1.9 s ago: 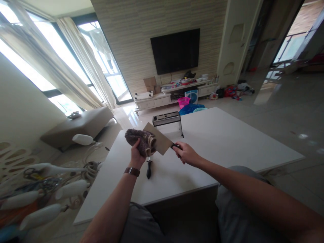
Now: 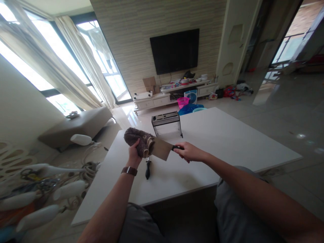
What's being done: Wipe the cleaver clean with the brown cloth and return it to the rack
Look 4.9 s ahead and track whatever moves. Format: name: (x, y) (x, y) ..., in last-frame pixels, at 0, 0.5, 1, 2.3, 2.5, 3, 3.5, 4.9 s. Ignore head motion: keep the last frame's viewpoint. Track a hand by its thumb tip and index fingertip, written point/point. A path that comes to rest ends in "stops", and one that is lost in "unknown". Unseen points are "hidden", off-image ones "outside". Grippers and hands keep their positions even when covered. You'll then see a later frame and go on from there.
steel cleaver with black handle: (163, 149) (173, 153) (169, 147) (161, 144) (163, 143) (157, 127) (166, 135) (163, 136)
folded brown cloth: (140, 141) (154, 149) (141, 141) (144, 141) (146, 141) (160, 144) (153, 143) (129, 140)
left hand: (141, 139)/(142, 137) (155, 150)/(154, 145) (143, 138)/(145, 137) (146, 139)/(146, 136) (149, 139)/(151, 137) (164, 145)/(161, 140) (156, 144)/(154, 139) (127, 140)/(130, 134)
right hand: (173, 151)/(173, 152) (184, 151)/(184, 153) (180, 146)/(180, 149) (172, 154)/(173, 153) (173, 152)/(174, 152) (171, 152)/(171, 150) (176, 146)/(178, 147) (176, 143)/(176, 148)

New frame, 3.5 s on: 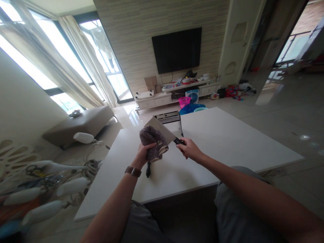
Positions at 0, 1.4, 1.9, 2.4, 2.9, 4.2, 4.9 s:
steel cleaver with black handle: (167, 134) (164, 135) (168, 128) (168, 144) (167, 143) (169, 145) (170, 144)
folded brown cloth: (154, 142) (131, 139) (150, 141) (150, 140) (142, 140) (148, 143) (155, 141)
left hand: (157, 144)/(155, 138) (129, 139)/(132, 133) (144, 140)/(150, 137) (150, 138)/(151, 136) (141, 137)/(142, 134) (148, 139)/(149, 138) (154, 138)/(156, 136)
right hand: (176, 146)/(178, 147) (176, 143)/(177, 147) (176, 147)/(179, 145) (175, 160)/(173, 156) (184, 156)/(180, 154) (185, 157)/(183, 155) (172, 161)/(172, 155)

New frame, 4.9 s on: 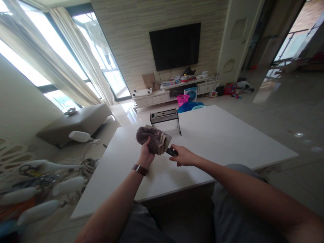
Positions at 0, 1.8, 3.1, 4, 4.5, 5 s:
steel cleaver with black handle: (167, 142) (160, 141) (164, 144) (161, 137) (167, 139) (159, 142)
folded brown cloth: (152, 139) (138, 138) (143, 140) (138, 138) (151, 138) (138, 137)
left hand: (151, 137)/(153, 134) (139, 135)/(136, 134) (145, 139)/(140, 136) (136, 135)/(142, 133) (151, 136)/(153, 134) (138, 134)/(137, 133)
right hand: (169, 160)/(169, 153) (171, 157)/(169, 154) (177, 157)/(177, 156) (172, 153)/(170, 150) (169, 155)/(168, 154) (169, 156)/(166, 154)

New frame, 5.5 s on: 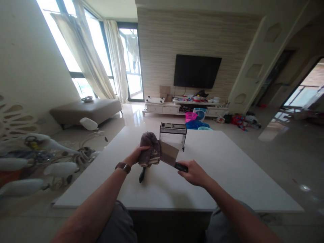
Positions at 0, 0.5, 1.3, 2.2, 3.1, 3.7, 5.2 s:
steel cleaver with black handle: (169, 155) (173, 155) (181, 147) (177, 144) (172, 153) (166, 140) (174, 156)
folded brown cloth: (150, 148) (154, 150) (151, 147) (156, 146) (155, 146) (166, 152) (161, 148)
left hand: (152, 147)/(153, 145) (157, 150)/(155, 145) (150, 144)/(152, 142) (155, 143)/(159, 141) (157, 144)/(158, 143) (169, 150)/(165, 147) (160, 145)/(162, 143)
right hand: (180, 172)/(179, 172) (183, 174)/(180, 172) (193, 166)/(189, 160) (182, 166)/(182, 162) (177, 172)/(181, 170) (176, 170)/(176, 165) (180, 164)/(177, 168)

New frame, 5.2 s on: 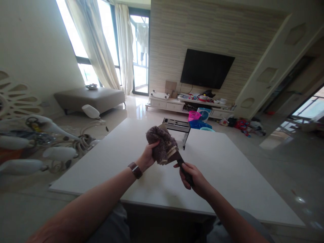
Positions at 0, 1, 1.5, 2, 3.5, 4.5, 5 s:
steel cleaver with black handle: (176, 154) (184, 148) (187, 149) (190, 152) (181, 164) (173, 167) (173, 167)
folded brown cloth: (162, 144) (140, 134) (125, 148) (116, 159) stops
honing steel with black handle: (145, 158) (145, 158) (145, 158) (145, 158) (147, 156) (158, 153) (178, 139)
left hand: (161, 141)/(164, 139) (130, 128)/(144, 127) (115, 139)/(124, 141) (112, 145)/(109, 141) (151, 165)/(146, 164) (172, 164)/(171, 162) (182, 166)/(184, 166)
right hand: (181, 163)/(176, 167) (189, 160)/(190, 163) (195, 165)/(193, 166) (198, 167)/(197, 168) (185, 177)/(187, 174) (171, 178)/(170, 165) (193, 141)/(196, 135)

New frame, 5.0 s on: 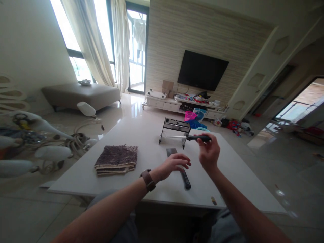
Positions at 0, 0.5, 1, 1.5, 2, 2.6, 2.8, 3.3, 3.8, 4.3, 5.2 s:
steel cleaver with black handle: (180, 167) (180, 167) (180, 167) (180, 167) (180, 167) (176, 163) (175, 158) (183, 133) (192, 114) (193, 116) (180, 131)
honing steel with black handle: (187, 138) (194, 105) (184, 107) (176, 124) stops
left hand: (189, 163)/(190, 163) (170, 161)/(173, 157) (168, 158)/(169, 155) (162, 159)/(164, 157) (162, 159)/(164, 158) (162, 160)/(164, 158) (161, 157)/(165, 148) (161, 153)/(162, 137) (161, 153)/(161, 138) (161, 154)/(163, 139) (162, 156)/(164, 142)
right hand: (199, 140)/(201, 135) (201, 94)/(205, 91) (186, 94)/(190, 93) (176, 114)/(181, 112) (182, 168)/(185, 162) (187, 184)/(183, 187) (186, 173)/(179, 171) (199, 125)/(200, 117) (208, 106)/(211, 99) (210, 108)/(212, 100) (189, 119)/(188, 114)

